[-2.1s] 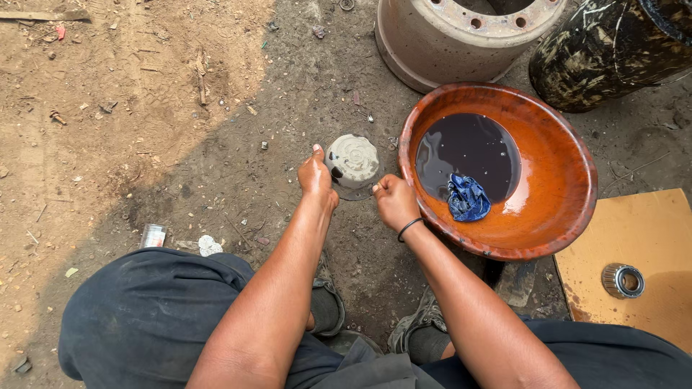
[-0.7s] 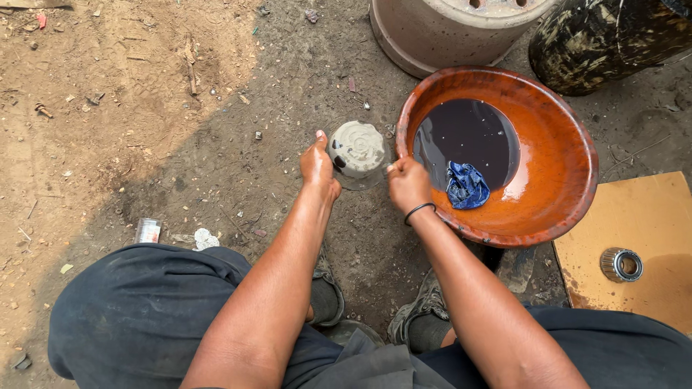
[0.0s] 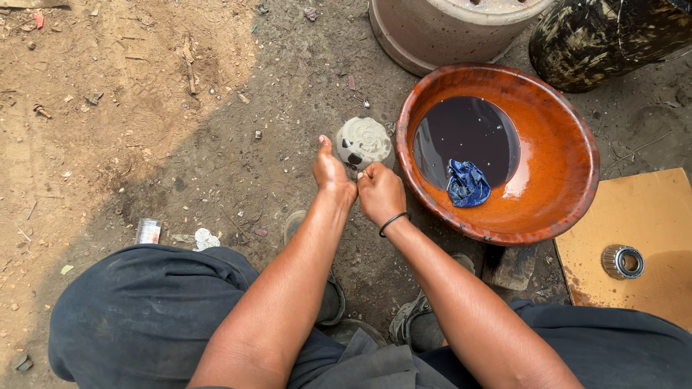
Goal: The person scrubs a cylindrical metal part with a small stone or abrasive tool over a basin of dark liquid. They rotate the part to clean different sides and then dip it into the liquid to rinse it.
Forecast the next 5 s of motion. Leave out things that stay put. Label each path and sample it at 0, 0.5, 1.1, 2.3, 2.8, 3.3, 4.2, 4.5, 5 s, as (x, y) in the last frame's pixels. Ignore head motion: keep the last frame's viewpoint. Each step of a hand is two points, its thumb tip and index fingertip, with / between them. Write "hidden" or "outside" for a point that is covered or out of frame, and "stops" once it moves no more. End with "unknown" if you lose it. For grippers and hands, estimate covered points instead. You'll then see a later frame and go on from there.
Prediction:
round metal hub cap: (362, 145) (360, 145) (358, 146) (361, 190) (359, 192) (352, 187) (363, 178) (365, 175) (360, 163)
left hand: (318, 135)/(333, 141) (321, 136)/(341, 136) (322, 135)/(340, 139) (347, 141)/(365, 158) (339, 134)/(355, 153) (341, 133)/(356, 153) (349, 130)/(369, 144) (352, 133)/(369, 145) (348, 131)/(359, 145)
right hand: (363, 175)/(368, 184) (376, 172)/(380, 186) (370, 172)/(373, 182) (359, 162)/(362, 160) (362, 162)/(365, 159) (355, 174)/(358, 172) (360, 154)/(364, 158) (361, 153)/(364, 150) (359, 167)/(358, 165)

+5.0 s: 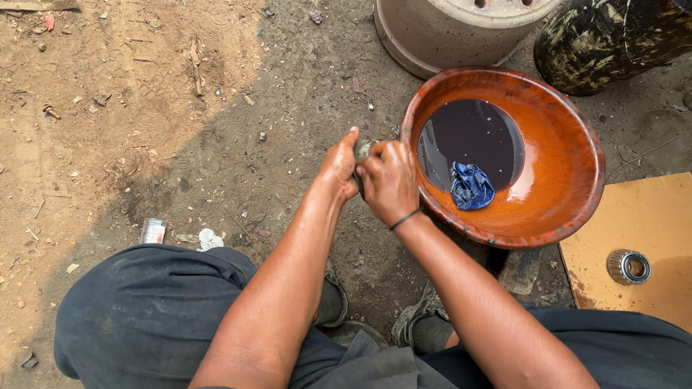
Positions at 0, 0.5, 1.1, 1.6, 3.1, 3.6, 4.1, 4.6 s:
round metal hub cap: (364, 162) (363, 165) (366, 141) (366, 150) (375, 172) (372, 182) (372, 176) (365, 186)
left hand: (353, 130)/(364, 145) (356, 124)/(367, 139) (333, 119)/(361, 123) (349, 117)/(371, 129) (357, 136)/(374, 152) (358, 144)/(371, 163) (361, 151)/(374, 162) (355, 152)/(367, 168)
right hand: (364, 167)/(363, 164) (363, 166)/(364, 166) (365, 165)/(367, 166) (364, 164)/(364, 160) (377, 140)/(381, 140) (372, 144)/(376, 144) (379, 148)/(380, 147) (373, 154)/(376, 151)

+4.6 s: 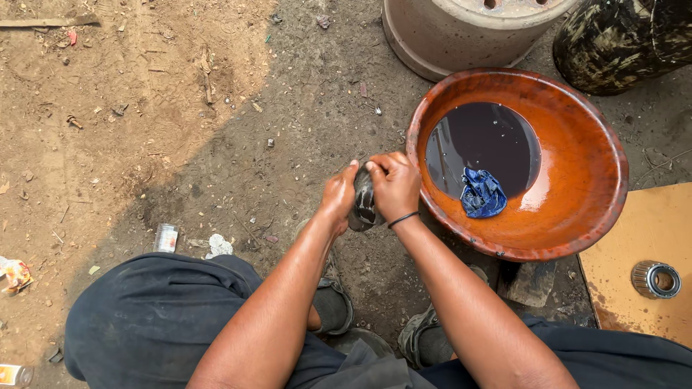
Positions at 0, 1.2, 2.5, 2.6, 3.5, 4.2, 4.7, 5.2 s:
round metal hub cap: (363, 197) (369, 187) (360, 184) (367, 183) (365, 191) (363, 198) (371, 193) (376, 188)
right hand: (370, 166)/(372, 162) (369, 161)/(373, 164) (362, 171)/(362, 171) (368, 164)/(369, 164) (366, 172)/(363, 168) (368, 177)/(368, 175) (374, 164)/(379, 167) (383, 162)/(391, 170)

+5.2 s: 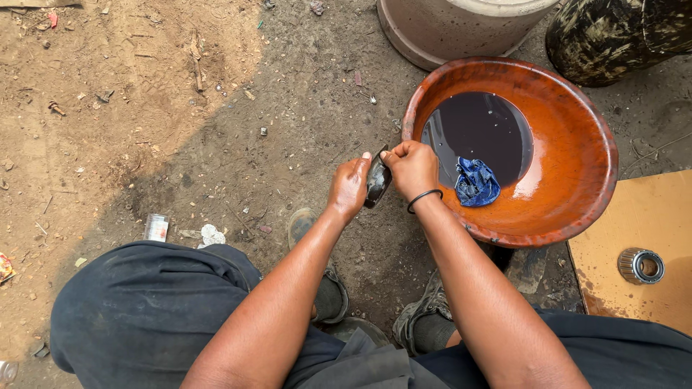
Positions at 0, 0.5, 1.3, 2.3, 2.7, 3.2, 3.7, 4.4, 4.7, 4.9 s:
round metal hub cap: (376, 178) (371, 175) (366, 182) (373, 174) (379, 176) (382, 174) (378, 176) (380, 163) stops
left hand: (366, 154)/(367, 177) (361, 146)/(373, 167) (362, 144)/(373, 158) (363, 144)/(374, 167) (369, 146)/(371, 172) (375, 150)/(373, 171) (376, 151)/(372, 169) (383, 168)/(370, 169) (380, 168)/(373, 167) (387, 171)/(374, 172)
right hand: (383, 153)/(391, 160) (375, 151)/(381, 156) (372, 154)/(376, 160) (383, 143)/(386, 146) (390, 138)/(396, 140) (392, 137)/(393, 141) (382, 144)/(385, 144) (389, 142)/(392, 144) (380, 152)/(382, 153) (389, 141)/(393, 144)

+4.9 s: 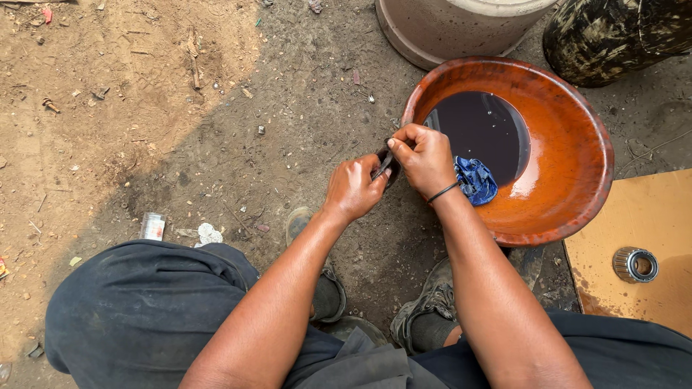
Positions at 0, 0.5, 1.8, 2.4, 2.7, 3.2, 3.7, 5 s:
round metal hub cap: (384, 165) (379, 163) (386, 162) (365, 182) (373, 189) (366, 194) (373, 193) (374, 189)
left hand: (387, 172)/(374, 173) (381, 164)/(370, 168) (386, 165)/(390, 162) (355, 136)/(364, 159) (361, 147)/(364, 173) (356, 154)/(357, 180) (360, 155)/(368, 177) (366, 152)/(359, 181)
right hand: (390, 142)/(394, 144) (384, 147)/(386, 147) (402, 134)/(401, 140) (365, 152)/(371, 151) (382, 146)/(385, 150) (370, 161)/(371, 163) (379, 157)/(380, 161) (388, 160)/(389, 158)

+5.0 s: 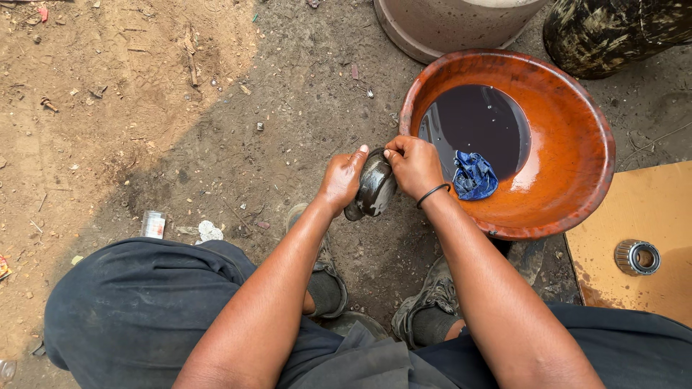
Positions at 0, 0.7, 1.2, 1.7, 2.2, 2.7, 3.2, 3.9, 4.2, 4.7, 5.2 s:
left hand: (364, 147)/(358, 176) (366, 146)/(359, 175) (367, 146)/(362, 170) (363, 144)/(355, 169) (369, 146)/(358, 174) (367, 144)/(356, 170) (363, 142)/(361, 165) (365, 143)/(359, 162) (365, 142)/(356, 167) (365, 141)/(354, 165) (362, 135)/(359, 161)
right hand: (386, 154)/(387, 152) (382, 153)/(389, 154) (374, 156)/(382, 156) (377, 164)/(373, 155) (388, 155)/(387, 148) (386, 153)/(383, 151) (376, 157)/(375, 156) (377, 159)/(376, 157) (383, 158)/(380, 157) (381, 159)/(377, 156) (371, 153)/(371, 151)

